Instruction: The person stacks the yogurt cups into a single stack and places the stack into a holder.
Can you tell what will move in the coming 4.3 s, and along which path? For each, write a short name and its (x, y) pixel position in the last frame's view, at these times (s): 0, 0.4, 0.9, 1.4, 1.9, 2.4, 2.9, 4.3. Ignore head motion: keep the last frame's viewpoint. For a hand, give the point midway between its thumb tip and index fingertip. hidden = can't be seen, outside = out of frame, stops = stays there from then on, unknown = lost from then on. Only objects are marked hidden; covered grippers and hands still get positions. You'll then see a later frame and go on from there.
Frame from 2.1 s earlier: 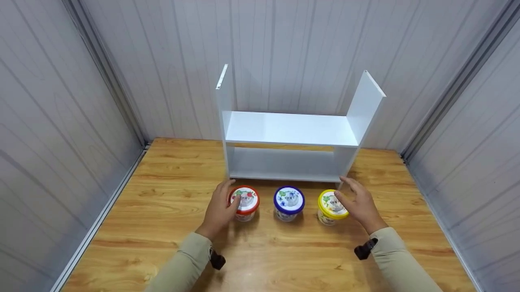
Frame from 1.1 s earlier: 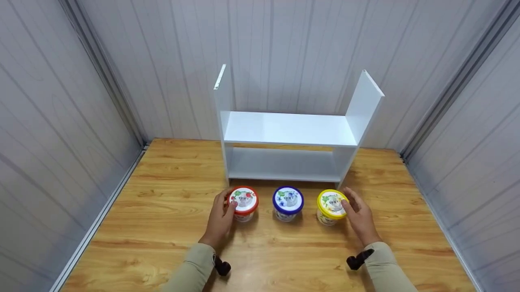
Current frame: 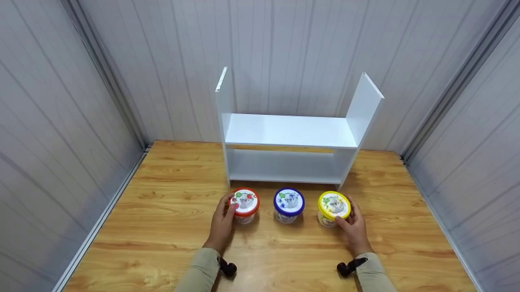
yogurt cup with yellow lid: (332, 208) (332, 209) (332, 208) (333, 208) (333, 202) (331, 198) (329, 195) (305, 188)
right hand: (340, 204) (336, 207) (336, 206) (337, 205) (337, 199) (336, 195) (333, 191) (309, 184)

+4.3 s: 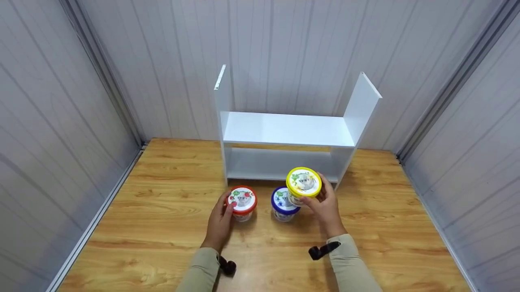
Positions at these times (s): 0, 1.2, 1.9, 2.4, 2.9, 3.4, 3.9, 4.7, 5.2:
yogurt cup with yellow lid: (303, 187) (289, 185) (283, 183) (274, 182) (267, 182) (260, 182) (253, 185) (246, 186) (243, 187)
right hand: (307, 183) (293, 181) (285, 177) (277, 177) (270, 176) (262, 177) (256, 179) (249, 180) (247, 183)

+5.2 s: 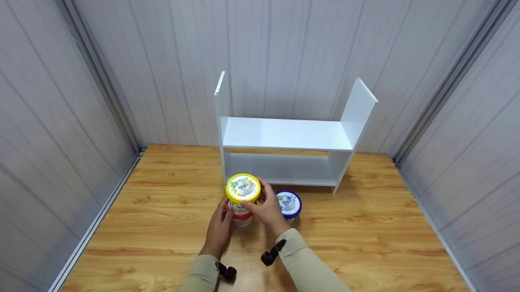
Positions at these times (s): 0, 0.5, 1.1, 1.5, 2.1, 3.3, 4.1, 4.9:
yogurt cup with blue lid: (288, 207) (288, 207) (288, 207) (288, 207) (288, 207) (288, 207) (299, 216) (304, 212)

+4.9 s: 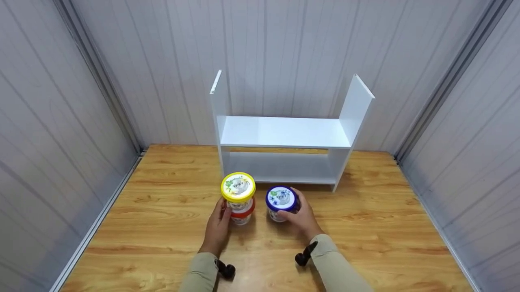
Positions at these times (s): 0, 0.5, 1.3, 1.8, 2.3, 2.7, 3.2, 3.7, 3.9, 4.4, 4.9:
yogurt cup with blue lid: (280, 204) (279, 200) (281, 194) (279, 190) (278, 182) (277, 178) (273, 173) (267, 168) (263, 166) (255, 163) (248, 166)
right hand: (282, 198) (281, 194) (284, 187) (282, 182) (281, 175) (281, 170) (277, 165) (272, 159) (269, 157) (261, 155) (255, 157)

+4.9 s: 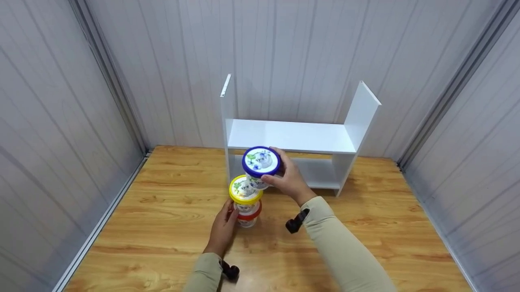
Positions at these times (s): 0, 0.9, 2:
yogurt cup with blue lid: (261, 167) (251, 171) (247, 174)
right hand: (262, 160) (252, 164) (247, 167)

